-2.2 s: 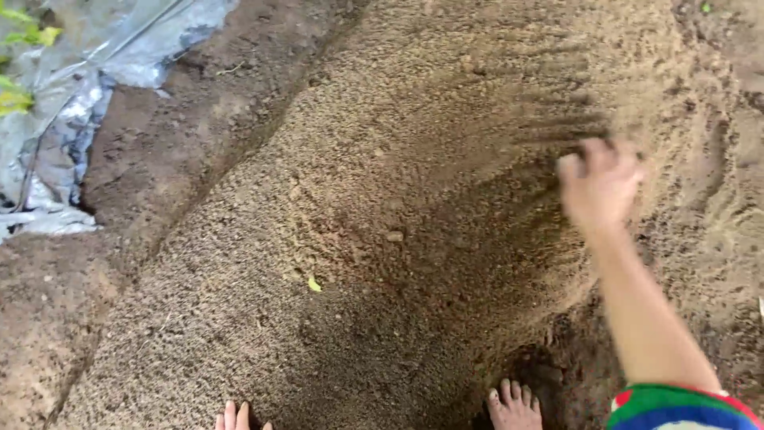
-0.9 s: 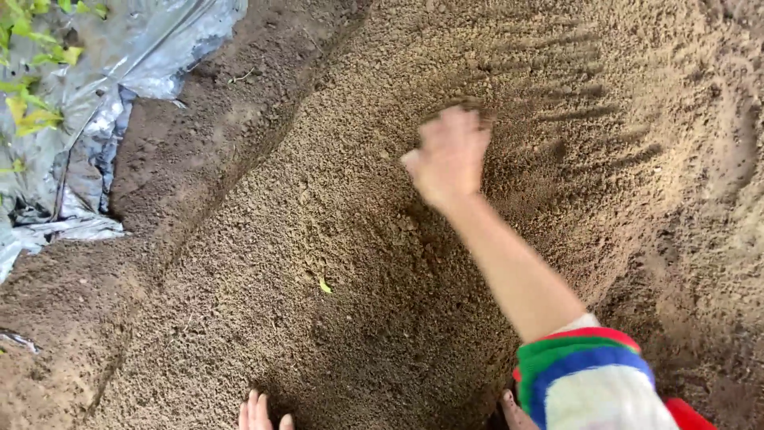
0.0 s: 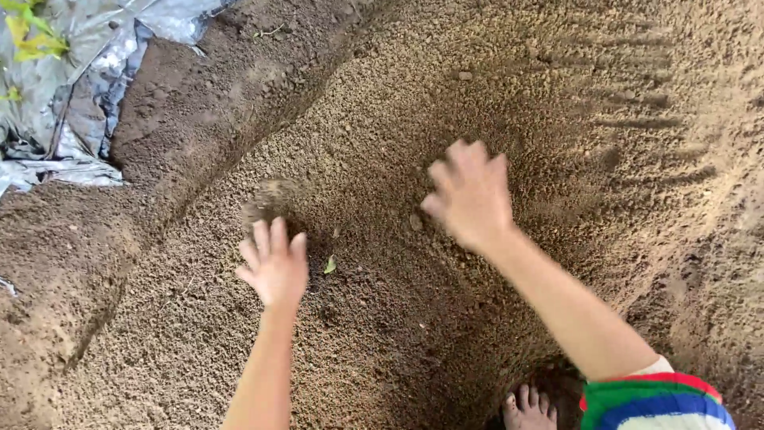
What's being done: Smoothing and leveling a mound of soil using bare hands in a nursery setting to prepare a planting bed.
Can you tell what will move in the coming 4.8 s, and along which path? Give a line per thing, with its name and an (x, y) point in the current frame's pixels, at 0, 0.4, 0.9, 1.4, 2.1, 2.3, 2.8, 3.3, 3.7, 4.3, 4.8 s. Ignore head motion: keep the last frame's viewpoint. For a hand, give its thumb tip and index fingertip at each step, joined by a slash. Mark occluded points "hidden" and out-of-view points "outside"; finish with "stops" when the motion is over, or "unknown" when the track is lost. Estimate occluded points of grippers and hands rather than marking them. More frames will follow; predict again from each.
mound of loose brown soil: (382, 221) (382, 218) (376, 212) (388, 218) (393, 215) (388, 214) (392, 231) (388, 222) (379, 244) (346, 285) (320, 309)
left hand: (304, 236)/(283, 223) (311, 330)/(284, 308) (350, 321)/(337, 303) (379, 316)/(360, 291) (379, 325)/(358, 304) (375, 329)/(355, 316) (377, 336)/(357, 324) (381, 329)/(362, 312) (376, 345)/(356, 320) outside outside
right hand: (429, 199)/(441, 184) (324, 267)/(328, 252) (363, 251)/(369, 241) (643, 180)/(662, 165) (619, 5)/outside (472, 7)/outside outside outside (318, 85)/(334, 70) (284, 181)/(294, 165) (123, 280)/(141, 257)

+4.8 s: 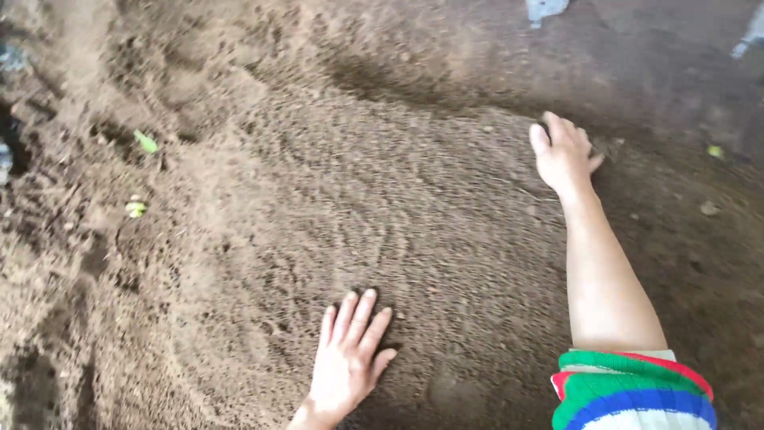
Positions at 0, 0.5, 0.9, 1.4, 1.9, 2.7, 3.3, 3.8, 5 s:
mound of loose brown soil: (501, 299) (497, 291) (500, 291) (496, 271) (495, 278) (512, 305) stops
left hand: (394, 350)/(388, 311) (379, 348)/(368, 305) (344, 320)/(332, 290) (378, 349)/(387, 334) outside (413, 369)/(416, 355) outside outside outside/(521, 409)
right hand: (539, 128)/(543, 119) (488, 165)/(490, 145) (439, 283)/(450, 257) outside outside outside (666, 359)/(643, 341) outside outside

